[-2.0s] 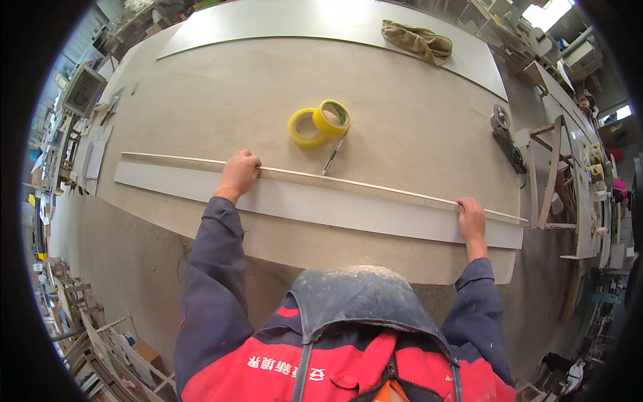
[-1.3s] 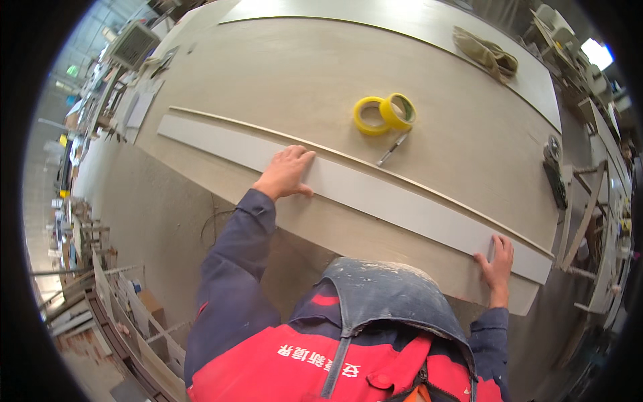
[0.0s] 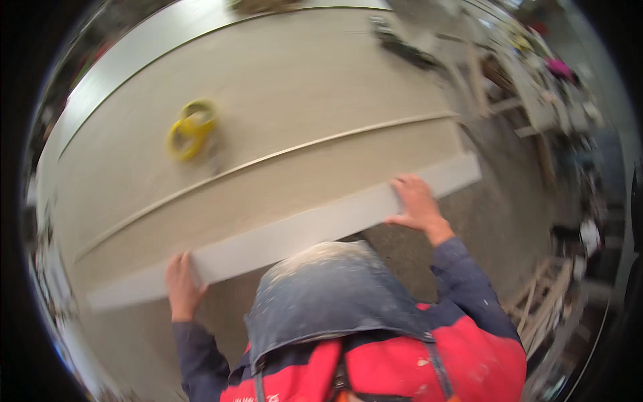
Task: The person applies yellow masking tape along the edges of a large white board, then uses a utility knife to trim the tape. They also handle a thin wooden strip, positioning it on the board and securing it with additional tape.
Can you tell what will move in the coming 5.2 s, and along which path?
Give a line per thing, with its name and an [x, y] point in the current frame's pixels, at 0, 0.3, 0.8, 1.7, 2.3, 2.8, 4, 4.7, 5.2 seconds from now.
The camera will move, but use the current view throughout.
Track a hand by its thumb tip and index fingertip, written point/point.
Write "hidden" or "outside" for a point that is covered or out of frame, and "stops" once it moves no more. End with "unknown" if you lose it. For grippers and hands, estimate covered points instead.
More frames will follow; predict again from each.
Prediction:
long narrow white board: [251, 250] [243, 250] [260, 253] [259, 249] [246, 259] [248, 259] [254, 221] stops
left hand: [204, 287]/[186, 255] [197, 286]/[184, 255] [199, 286]/[183, 254] [192, 284]/[162, 269] [155, 292]/[161, 289] [157, 293]/[162, 289] [248, 309]/[244, 305] [279, 320]/[276, 323] [269, 322]/[265, 325]
right hand: [388, 221]/[392, 181] [419, 181]/[432, 161] [473, 184]/[477, 184] [469, 185]/[467, 186] [460, 183]/[458, 180] [461, 185]/[460, 182] [377, 259]/[377, 261] [242, 244]/[243, 233] [217, 211]/[209, 197]

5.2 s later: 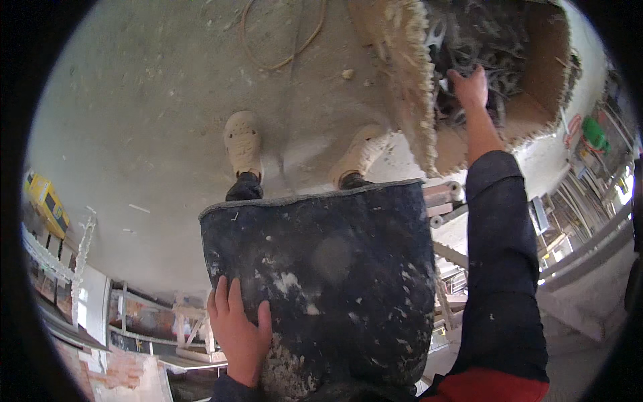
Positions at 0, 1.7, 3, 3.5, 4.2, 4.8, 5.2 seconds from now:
long narrow white board: [462, 284] [462, 284] [460, 394] [462, 384] [468, 373] [501, 353] [501, 353]
metal spring clamp: [449, 84] outside [418, 352] [421, 354] [422, 358] stops
left hand: [261, 308]/[234, 283] [378, 321]/[377, 315] [412, 350]/[410, 346] [416, 349]/[415, 345] [416, 349]/[415, 344] [431, 347]/[441, 348] [388, 350]/[393, 343]
right hand: [447, 73]/[476, 72] outside/[383, 398] [405, 340]/[410, 329] [412, 338]/[415, 330] [413, 343]/[418, 332] [422, 344]/[424, 335] [430, 349]/[436, 342]

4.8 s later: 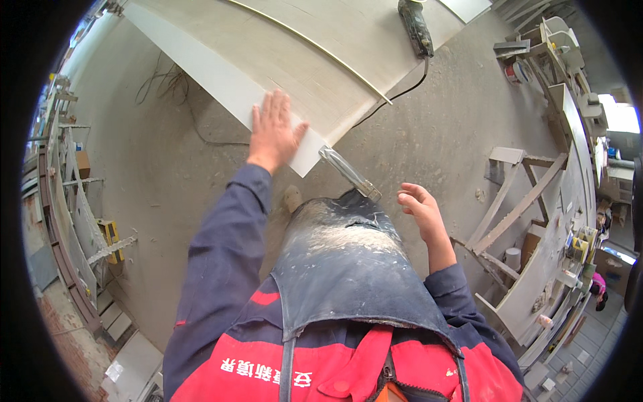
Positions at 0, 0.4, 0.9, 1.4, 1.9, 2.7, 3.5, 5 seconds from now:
left hand: [306, 122]/[284, 94] [310, 227]/[303, 202] [237, 224]/[241, 222] [203, 219]/[208, 218] [158, 199]/[167, 203] [119, 126]/[126, 134] [109, 110]/[113, 115] [123, 64]/[122, 66]
right hand: [401, 195]/[402, 186] [399, 171]/[404, 157] [267, 152]/[291, 110] [200, 79]/[218, 44] [122, 105]/[118, 87] [162, 27]/[180, 9] [112, 36]/[118, 24] outside

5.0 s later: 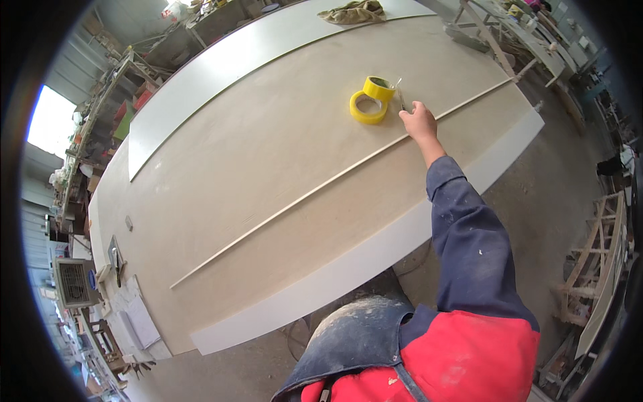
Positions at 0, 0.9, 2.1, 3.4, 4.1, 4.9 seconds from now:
wide yellow tape roll: [379, 88] [381, 120] [240, 319] [237, 382] [235, 367] [237, 368]
slim metal utility knife: [403, 102] [407, 131] [235, 341] [238, 390] [231, 370] [234, 371]
left hand: [283, 371]/[278, 375] [383, 143]/[360, 108] [258, 341]/[246, 326] [214, 358]/[216, 356] [209, 335]/[208, 331] [209, 336]/[207, 333]
right hand: [400, 116]/[413, 109] [398, 133]/[392, 138] [244, 343]/[242, 329] [241, 387]/[247, 382] [236, 369]/[242, 364] [237, 368]/[243, 364]

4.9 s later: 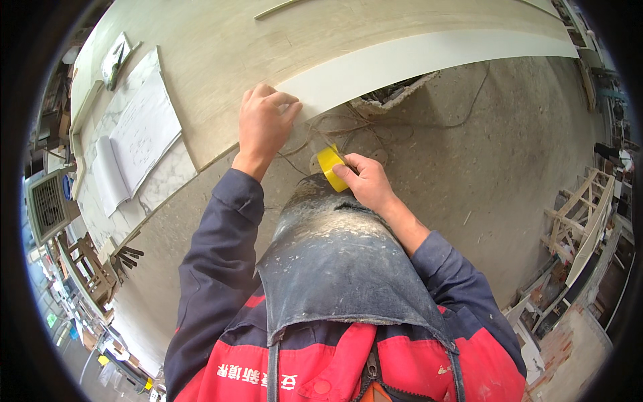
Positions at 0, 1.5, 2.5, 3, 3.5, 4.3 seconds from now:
slim metal utility knife: [346, 162] [346, 165] [348, 113] [339, 112] [342, 113] [396, 109]
left hand: [297, 105]/[294, 100] [302, 138]/[288, 124] [321, 136]/[328, 139] [321, 136]/[331, 141] [322, 136]/[332, 141] [330, 155]/[335, 154]
right hand: [335, 168]/[337, 166] [337, 167]/[336, 167] [356, 116]/[354, 111] [347, 115]/[344, 110] [349, 116]/[347, 111] [393, 119]/[408, 116]

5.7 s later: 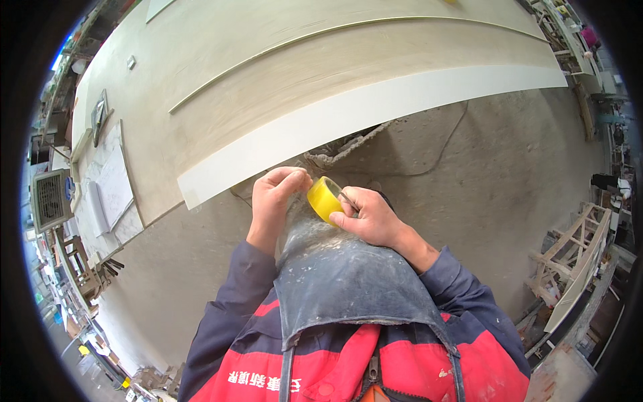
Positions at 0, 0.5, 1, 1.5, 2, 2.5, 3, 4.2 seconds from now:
wide yellow tape roll: [329, 200] [275, 219] [259, 233] [311, 188] [337, 172] [326, 166] [326, 166] [321, 161]
slim metal utility knife: [349, 201] [289, 90] [257, 70] stops
left hand: [299, 174]/[306, 176] [277, 226]/[275, 221] [253, 242]/[252, 238] [308, 198]/[308, 194] [331, 166]/[330, 162] [309, 137]/[307, 132] [311, 137]/[308, 129] [325, 165]/[317, 147]
right hand: [333, 217]/[352, 214] [285, 107]/[294, 87] [390, 137]/[410, 98] [401, 249]/[383, 253] [330, 191]/[334, 179] [325, 172]/[332, 172] [326, 172]/[331, 173] [328, 171]/[325, 167]

